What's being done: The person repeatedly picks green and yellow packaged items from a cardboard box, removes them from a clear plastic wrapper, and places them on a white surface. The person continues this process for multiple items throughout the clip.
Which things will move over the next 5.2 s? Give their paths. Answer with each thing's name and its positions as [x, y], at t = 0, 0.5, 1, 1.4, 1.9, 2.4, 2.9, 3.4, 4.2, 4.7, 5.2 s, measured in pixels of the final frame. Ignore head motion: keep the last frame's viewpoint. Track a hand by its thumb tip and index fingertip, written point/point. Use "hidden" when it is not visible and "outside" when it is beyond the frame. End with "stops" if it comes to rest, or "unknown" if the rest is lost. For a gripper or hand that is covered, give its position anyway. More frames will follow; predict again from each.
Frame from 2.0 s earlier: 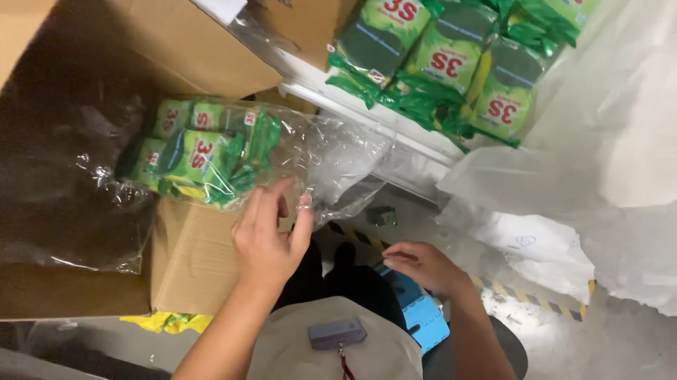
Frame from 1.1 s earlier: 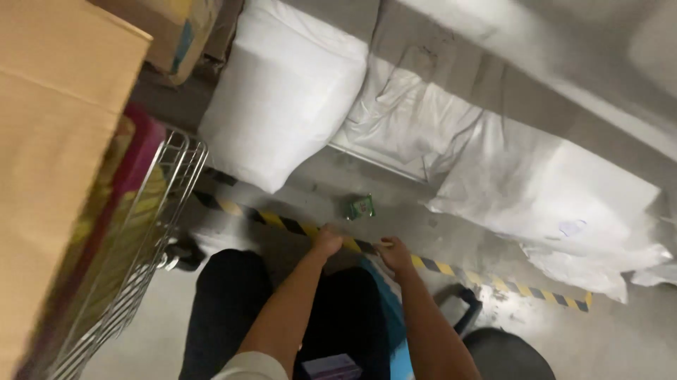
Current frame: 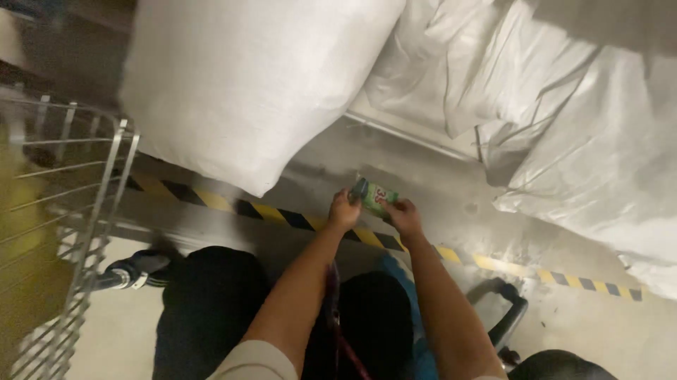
clear plastic bag of sponge packs: outside outside outside [163, 99] [138, 87] [78, 52] [30, 44] [31, 36] [1, 40] outside outside
green 3S sponge pack: [376, 197] [382, 232] hidden hidden hidden outside hidden hidden hidden hidden hidden
left hand: [366, 187]/[356, 176] [344, 211]/[335, 201] [353, 231]/[340, 213] outside outside unknown
right hand: [383, 203]/[388, 203] [367, 225]/[400, 199] [380, 282]/[415, 220] [383, 149]/[442, 51] outside outside unknown

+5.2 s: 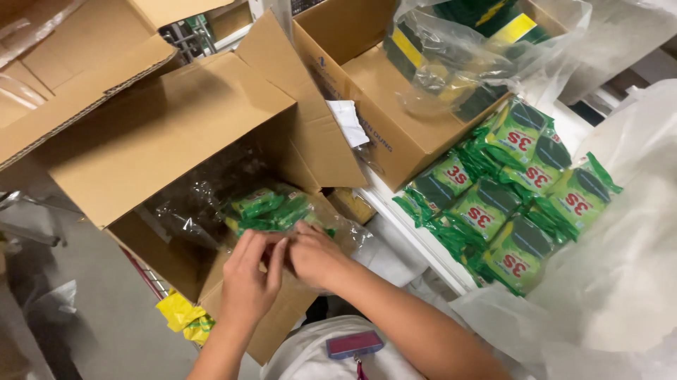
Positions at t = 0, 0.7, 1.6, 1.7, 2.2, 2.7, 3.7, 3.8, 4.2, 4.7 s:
clear plastic bag of sponge packs: [280, 216] [307, 220] [283, 220] [279, 217] [280, 216] [279, 214] [297, 221] [296, 219] [294, 219] [285, 218]
green 3S sponge pack: [483, 211] [496, 210] [320, 245] [308, 245] [302, 220] [303, 218] [311, 218] stops
green 3S sponge pack: [440, 184] [440, 184] [440, 184] [440, 184] [440, 184] [440, 184] [440, 184] [439, 183] [440, 191] [337, 250]
left hand: [283, 246]/[280, 241] [307, 240]/[300, 234] [291, 248]/[302, 224] [291, 241]/[297, 220] [284, 234]/[287, 225] [289, 232]/[282, 229] [300, 239]/[278, 243] [301, 242]/[281, 244] [293, 255]/[283, 247] [291, 252]/[283, 245]
right hand: [282, 260]/[274, 256] [442, 222]/[459, 193] [341, 264]/[311, 248] [321, 264]/[297, 249] [313, 238]/[296, 220] [318, 246]/[304, 228] [405, 202]/[418, 182] [412, 212]/[431, 171] [440, 216]/[447, 185] [368, 277]/[357, 248]

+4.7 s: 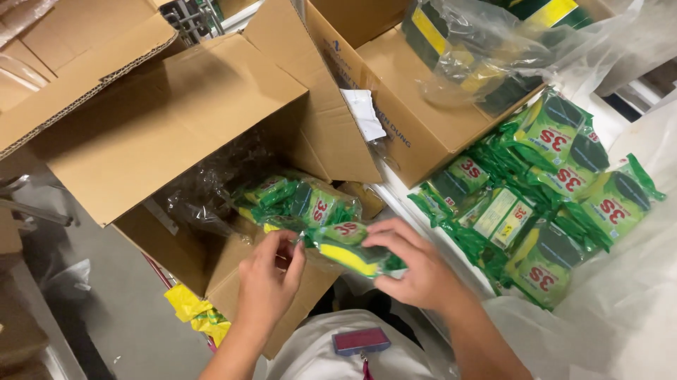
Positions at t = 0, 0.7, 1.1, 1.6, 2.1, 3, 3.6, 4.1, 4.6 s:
clear plastic bag of sponge packs: [296, 211] [273, 224] [276, 235] [285, 239] [275, 237] [270, 228] [255, 235] [263, 240] [277, 236]
green 3S sponge pack: [351, 249] [296, 230] [290, 233] [290, 233] [290, 233] hidden hidden hidden hidden
left hand: [302, 247]/[293, 238] [274, 272]/[272, 265] [272, 288]/[277, 274] [327, 313]/[314, 299] [286, 287]/[293, 268] [277, 259]/[274, 251] [257, 252]/[257, 248] [256, 259]/[246, 266] [282, 271]/[241, 249]
right hand: [382, 276]/[371, 246] [300, 261]/[277, 229] [370, 286]/[343, 247] [371, 280]/[366, 266] [366, 264]/[368, 252] [368, 227]/[361, 200] [318, 237]/[312, 228] [311, 232]/[320, 244] [325, 249]/[335, 252]

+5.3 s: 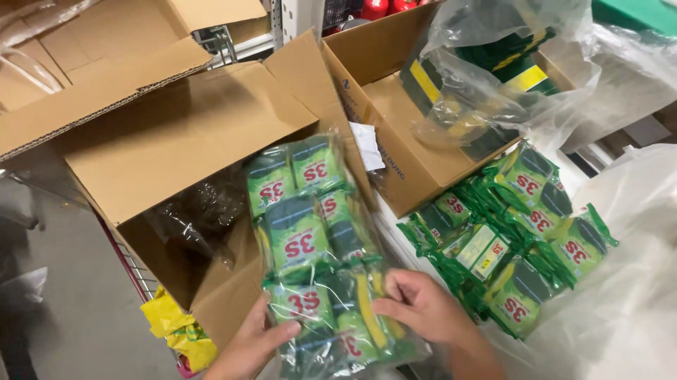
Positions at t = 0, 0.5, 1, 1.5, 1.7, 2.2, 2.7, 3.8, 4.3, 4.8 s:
clear plastic bag of sponge packs: [323, 253] [486, 126] [456, 64] [430, 91] [425, 84] [439, 95] stops
clear plastic bag: [201, 216] [201, 216] [201, 216] [201, 216] [201, 216] [201, 216] [222, 212] [318, 236] [341, 264] [362, 276]
left hand: [296, 326]/[290, 282] [440, 190]/[437, 163] [466, 133]/[455, 94] [453, 168]/[463, 126] [450, 153]/[452, 142] [315, 170]/[314, 166] [217, 220]/[199, 212] [350, 341]/[357, 329] outside [259, 305]/[243, 273]
right hand: [377, 307]/[403, 303] [516, 208]/[539, 139] [485, 77]/[502, 23] [467, 138]/[469, 95] [462, 138]/[463, 95] [467, 108]/[478, 70] [308, 255]/[310, 244] [380, 271]/[381, 240] [359, 224]/[356, 209] [449, 236]/[445, 237]

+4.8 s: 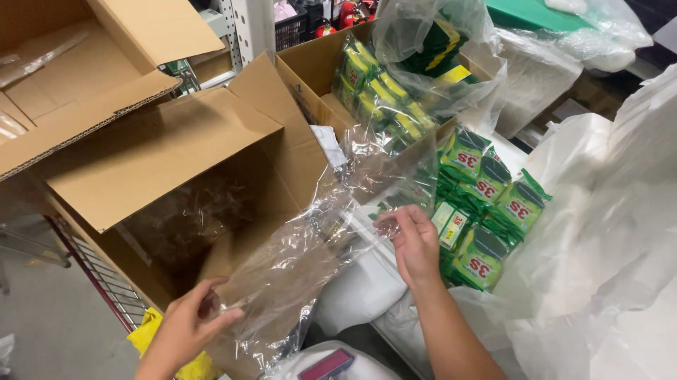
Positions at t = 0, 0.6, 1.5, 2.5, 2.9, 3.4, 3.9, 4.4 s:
clear plastic bag: [323, 243] [340, 224] [322, 265] [331, 202] [326, 222] [331, 248] [293, 260] [300, 275]
green 3S sponge pack: [480, 259] [480, 259] [480, 259] [480, 259] [478, 259] [458, 266] [320, 285] [299, 254]
left hand: [239, 309]/[220, 283] [310, 238]/[307, 234] [312, 219]/[299, 227] [337, 290]/[336, 281] [324, 301]/[323, 288] [347, 301]/[336, 287] [345, 324]/[347, 293] [341, 349]/[344, 325]
right hand: [401, 212]/[398, 214] [458, 259]/[522, 237] [384, 294]/[362, 276] [355, 284]/[351, 264] [441, 271]/[473, 252] [446, 297]/[460, 261] [341, 332]/[322, 305] [297, 275]/[284, 248]

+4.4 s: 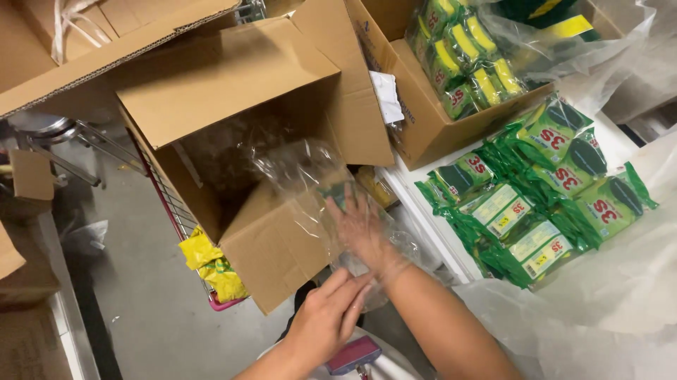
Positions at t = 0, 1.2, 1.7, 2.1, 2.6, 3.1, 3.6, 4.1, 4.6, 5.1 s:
clear plastic bag: [333, 216] [320, 200] [332, 205] [352, 206] [351, 205] [344, 197] [318, 212] [318, 240] [308, 233] [326, 229]
green 3S sponge pack: [341, 201] [326, 173] [290, 180] stops
green 3S sponge pack: [500, 210] [500, 210] [500, 210] [515, 204] [521, 206] [366, 215] [306, 219] [303, 223] [283, 227] [290, 209]
left hand: [364, 299]/[371, 278] [346, 294]/[350, 275] [348, 273]/[355, 243] [351, 244]/[354, 216] [366, 237]/[362, 221] [371, 251]/[374, 232] [379, 290]/[384, 267] [308, 264]/[291, 246] [291, 226]/[311, 218] [347, 270]/[360, 266]
right hand: [336, 222]/[328, 193] [339, 209]/[337, 181] [370, 276]/[372, 247] [473, 213]/[493, 196] [497, 236]/[505, 213] [382, 262]/[381, 232] [327, 221]/[327, 221] [327, 223]/[327, 222] [309, 232]/[305, 233] [312, 222]/[319, 220]

